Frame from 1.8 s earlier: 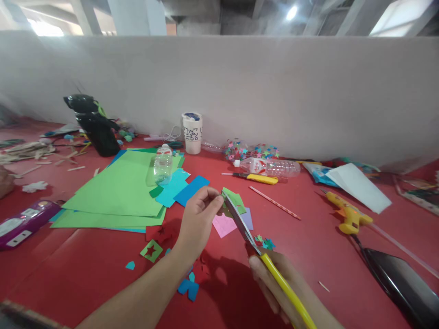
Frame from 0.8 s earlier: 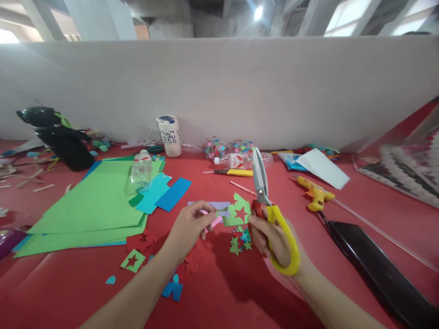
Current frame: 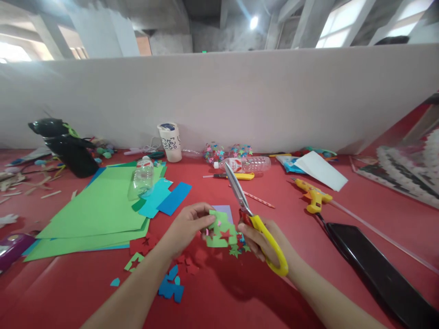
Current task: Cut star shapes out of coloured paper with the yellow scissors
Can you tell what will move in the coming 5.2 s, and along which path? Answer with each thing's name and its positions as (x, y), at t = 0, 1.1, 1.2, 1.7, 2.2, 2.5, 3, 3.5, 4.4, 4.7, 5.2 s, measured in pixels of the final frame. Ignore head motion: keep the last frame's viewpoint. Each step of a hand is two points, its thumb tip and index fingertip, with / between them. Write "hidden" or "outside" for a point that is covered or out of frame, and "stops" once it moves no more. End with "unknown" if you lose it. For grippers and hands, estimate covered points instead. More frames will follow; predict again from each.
yellow-handled scissors: (254, 220) (252, 219) (251, 219) (256, 219) (257, 221) (255, 223) (251, 228) (243, 241) stops
green paper with several star cutouts: (222, 230) (175, 274) stops
small pink paper: hidden (212, 225) (217, 234) (225, 228) (223, 227) (225, 232) (206, 207) (194, 195) stops
left hand: (217, 216)/(214, 220) (207, 220)/(205, 220) (213, 225)/(211, 225) (226, 231)/(230, 227) (228, 234)/(228, 237) (226, 238)/(223, 239) (213, 211)/(212, 211) (199, 199)/(198, 203) stops
right hand: (236, 222)/(249, 237) (236, 221)/(248, 235) (233, 224)/(243, 237) (236, 224)/(241, 234) (236, 226)/(243, 238) (234, 228)/(244, 240) (235, 231)/(245, 244) (228, 247)/(243, 258) (228, 243)/(245, 260) stops

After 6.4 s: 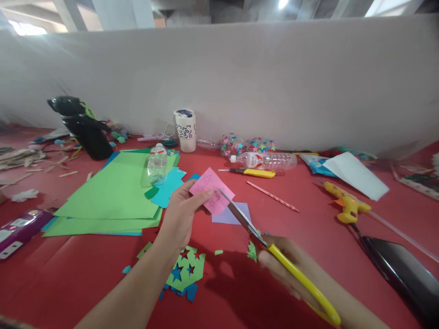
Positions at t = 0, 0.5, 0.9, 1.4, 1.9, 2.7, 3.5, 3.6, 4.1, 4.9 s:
small pink paper: (212, 191) (217, 197) (217, 198) (217, 197) (216, 198) (215, 189) (210, 186) (207, 186) (216, 193) (222, 196)
left hand: (214, 190)/(211, 186) (224, 198)/(221, 194) (225, 195)/(225, 199) (224, 195)/(223, 202) (223, 195)/(221, 203) (215, 192)/(214, 189) (217, 187)/(205, 183) (215, 187)/(205, 182) (225, 194)/(219, 189) (229, 198)/(228, 202)

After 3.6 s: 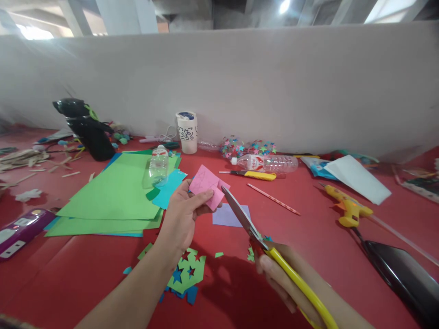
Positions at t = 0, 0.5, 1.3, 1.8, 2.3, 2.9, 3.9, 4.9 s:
small pink paper: (208, 187) (217, 195) (223, 198) (219, 195) (215, 183) stops
left hand: (216, 189)/(206, 184) (226, 196)/(220, 191) (230, 200)/(229, 204) (224, 198)/(223, 198) (217, 192)/(214, 198) (215, 191)/(209, 199) (217, 192)/(210, 201) (216, 190)/(215, 194)
right hand: (254, 252)/(270, 271) (255, 250)/(267, 271) (254, 251)/(266, 273) (255, 251)/(277, 269) (247, 252)/(271, 270) (245, 252)/(274, 270) (246, 254)/(272, 271) (251, 252)/(271, 270)

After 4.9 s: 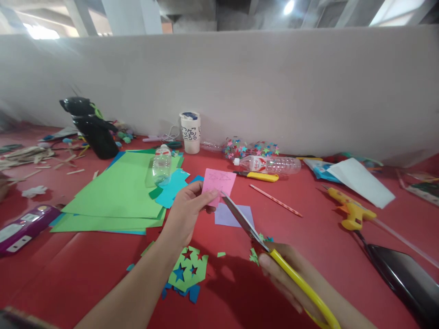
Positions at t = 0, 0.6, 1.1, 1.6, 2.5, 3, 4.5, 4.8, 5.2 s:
small pink paper: (218, 186) (222, 191) (222, 192) (223, 193) (221, 190) (220, 184) (222, 191) stops
left hand: (220, 190)/(219, 194) (228, 197)/(228, 198) (228, 197)/(229, 198) (232, 199)/(232, 198) (225, 195)/(226, 195) (221, 195)/(217, 197) (224, 197)/(225, 202) (224, 195)/(223, 200) (223, 193)/(221, 198)
right hand: (254, 253)/(273, 270) (260, 252)/(265, 276) (249, 249)/(266, 274) (253, 250)/(264, 273) (252, 252)/(272, 271) (250, 250)/(267, 269) (263, 253)/(277, 275) (256, 252)/(277, 272) (254, 253)/(276, 272)

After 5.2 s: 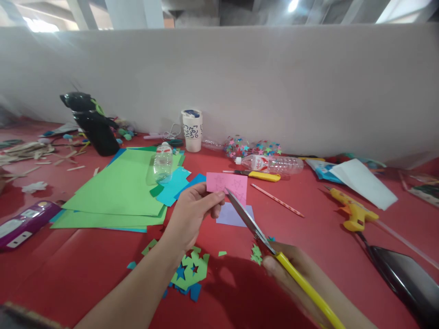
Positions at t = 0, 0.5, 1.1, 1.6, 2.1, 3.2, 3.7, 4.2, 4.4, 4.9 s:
small pink paper: (227, 188) (227, 188) (226, 190) (225, 191) (229, 185) (234, 185) (234, 185) (236, 187) (234, 189) (229, 189)
right hand: (256, 253)/(279, 272) (258, 254)/(278, 275) (256, 254)/(277, 272) (253, 254)/(277, 270) (259, 253)/(277, 273) (251, 250)/(265, 274) (253, 250)/(271, 273) (256, 248)/(268, 271) stops

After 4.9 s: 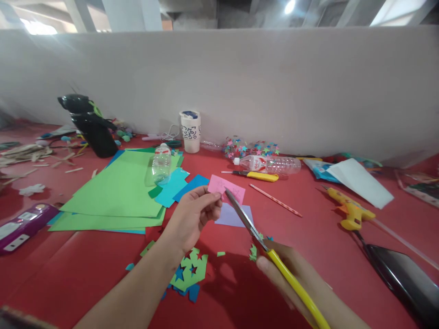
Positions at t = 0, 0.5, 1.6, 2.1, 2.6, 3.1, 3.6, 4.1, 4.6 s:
right hand: (246, 255)/(268, 269) (254, 254)/(270, 274) (254, 251)/(274, 273) (253, 254)/(273, 273) (254, 254)/(275, 273) (252, 252)/(274, 272) (253, 254)/(276, 274) (256, 254)/(270, 273) (254, 250)/(270, 274)

